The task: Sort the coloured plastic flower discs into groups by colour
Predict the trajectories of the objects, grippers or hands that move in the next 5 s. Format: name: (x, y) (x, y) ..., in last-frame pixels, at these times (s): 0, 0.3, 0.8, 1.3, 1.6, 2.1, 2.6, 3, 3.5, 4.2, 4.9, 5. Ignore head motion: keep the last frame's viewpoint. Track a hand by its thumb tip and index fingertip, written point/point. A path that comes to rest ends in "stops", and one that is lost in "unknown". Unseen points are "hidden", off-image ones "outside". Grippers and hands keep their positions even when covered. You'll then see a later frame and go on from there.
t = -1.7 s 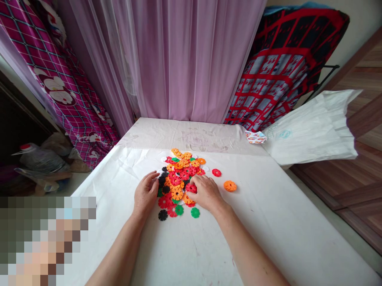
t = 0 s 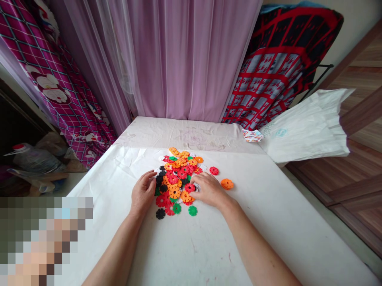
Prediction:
red flower disc: (190, 188) (190, 187) (216, 169) stops
green flower disc: (193, 211) (193, 211) (193, 211) (193, 211) (193, 211) (194, 213) (208, 203) stops
black flower disc: (161, 214) (161, 214) (161, 214) (161, 214) (161, 214) (161, 214) (161, 214) (161, 214) (159, 216) (174, 224) stops
left hand: (154, 179)/(157, 175) (154, 179)/(157, 175) (155, 179)/(157, 175) (154, 179)/(157, 175) (154, 179)/(157, 175) (153, 179)/(157, 174) (151, 182)/(155, 178) (147, 198)/(153, 191) (151, 207)/(157, 198) (164, 211)/(157, 194) (169, 212)/(158, 191) (168, 211)/(158, 191)
right hand: (193, 192)/(192, 187) (193, 191)/(191, 186) (217, 171)/(216, 169) (216, 172)/(215, 170) (206, 197)/(202, 198) (197, 217)/(194, 212) (210, 206)/(209, 199) (207, 203)/(207, 199) (215, 215)/(211, 212) (216, 218)/(211, 217) (182, 211)/(178, 207) (185, 210)/(180, 209)

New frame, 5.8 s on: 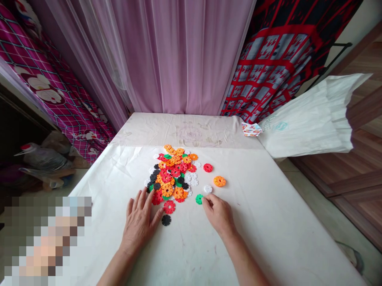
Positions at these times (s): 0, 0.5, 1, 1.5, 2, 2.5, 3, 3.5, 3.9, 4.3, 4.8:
black flower disc: (166, 220) (166, 220) (166, 220) (166, 220) (166, 220) (165, 211) (160, 206) (156, 201) hidden hidden hidden
orange flower disc: (167, 190) (167, 190) (167, 190) (167, 190) (167, 190) (167, 190) (167, 190) (167, 190) (166, 193) (169, 194) (222, 176)
left hand: (159, 209)/(153, 190) (158, 208)/(153, 191) (159, 208)/(153, 190) (160, 206)/(154, 190) (151, 206)/(158, 195) (162, 208)/(154, 191) (164, 205)/(154, 187) (165, 201)/(155, 183) (152, 198)/(155, 186) stops
right hand: (204, 198)/(205, 207) (200, 203)/(201, 194) (200, 202)/(200, 200) (204, 200)/(202, 194) (186, 217)/(183, 216) (174, 220)/(171, 212) (182, 208)/(177, 200) (182, 208)/(177, 201) (167, 196)/(167, 193) (167, 193)/(165, 191) (222, 177)/(222, 176)

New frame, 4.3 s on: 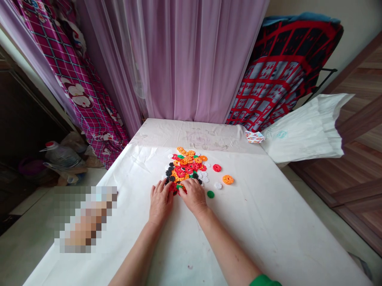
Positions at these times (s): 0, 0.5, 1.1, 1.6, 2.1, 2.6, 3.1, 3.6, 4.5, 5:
orange flower disc: (184, 188) (231, 174) (227, 178) (227, 178) (229, 178) (229, 178) hidden hidden hidden hidden
orange flower disc: (194, 187) (194, 187) (194, 187) (194, 187) (195, 187) (198, 186) (232, 177) (229, 178) stops
right hand: (182, 187)/(180, 186) (231, 174)/(230, 174) (231, 177)/(231, 175) (225, 179)/(224, 173) (193, 190)/(190, 185) (205, 183)/(201, 182) (237, 175)/(234, 176) (235, 177)/(233, 177) (198, 190)/(197, 193) (198, 189)/(195, 190)

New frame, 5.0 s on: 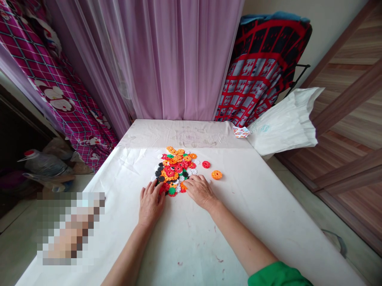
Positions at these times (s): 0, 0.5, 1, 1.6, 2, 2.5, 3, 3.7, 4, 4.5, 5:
orange flower disc: (184, 186) (210, 170) (220, 172) (217, 173) (216, 173) (222, 167) (227, 153) stops
stack of orange flower discs: (217, 175) (217, 175) (217, 175) (218, 174) (217, 174) (222, 169) (227, 155) stops
left hand: (162, 192)/(163, 184) (162, 192)/(163, 183) (161, 191)/(163, 183) (162, 191)/(162, 183) (162, 191)/(163, 183) (161, 192)/(162, 183) (161, 192)/(163, 184) (161, 192)/(163, 184) (163, 191)/(164, 183) (171, 192)/(161, 179) (169, 191)/(161, 179)
right hand: (188, 187)/(185, 188) (216, 170)/(213, 169) (225, 171)/(223, 172) (216, 175)/(218, 169) (215, 177)/(215, 169) (220, 171)/(222, 165) (225, 157)/(230, 152) (227, 157)/(234, 152) (230, 165)/(232, 159) (221, 182)/(219, 175) (224, 187)/(222, 178)

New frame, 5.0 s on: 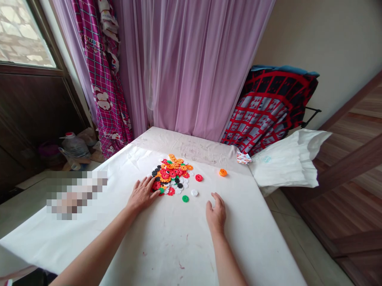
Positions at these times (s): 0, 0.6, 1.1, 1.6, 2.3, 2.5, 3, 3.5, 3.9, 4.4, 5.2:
red flower disc: (171, 191) (171, 191) (171, 191) (171, 191) (171, 191) (171, 199) (172, 201) (174, 195) (203, 180) (200, 177) (199, 177)
left hand: (159, 190)/(156, 178) (158, 191)/(156, 178) (160, 191)/(156, 179) (159, 194)/(158, 181) (158, 201)/(165, 194) (156, 199)/(161, 197) (155, 196)/(160, 189) (165, 199)/(169, 192) (153, 178)/(156, 171) stops
right hand: (211, 203)/(211, 195) (226, 216)/(225, 207) (232, 220)/(230, 212) (216, 212)/(215, 208) (172, 199)/(170, 195) (173, 201)/(170, 201) (170, 203)/(172, 195) (176, 196)/(176, 198) (206, 180)/(205, 186) (205, 178)/(203, 183) (205, 180)/(206, 178)

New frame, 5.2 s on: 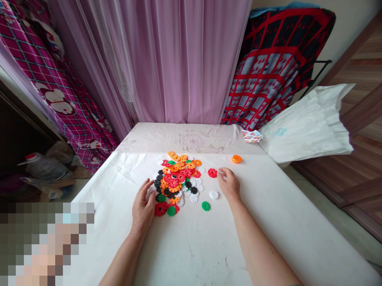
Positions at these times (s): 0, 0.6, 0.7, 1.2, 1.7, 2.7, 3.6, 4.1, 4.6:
red flower disc: (181, 176) (179, 178) (180, 177) (216, 169) (212, 172) (211, 172) hidden hidden hidden
red flower disc: hidden hidden hidden (185, 173) (185, 173) (185, 173) (213, 172) stops
left hand: (152, 190)/(153, 182) (138, 185)/(138, 176) (136, 185)/(136, 176) (135, 188)/(136, 183) (135, 187)/(136, 183) (137, 188)/(138, 183) stops
right hand: (219, 173)/(218, 170) (179, 181)/(176, 175) (180, 180)/(177, 172) (216, 172)/(215, 168) (214, 172)/(212, 169) (184, 176)/(184, 169) (216, 174)/(215, 167) (188, 175)/(185, 171) (190, 173)/(190, 166)

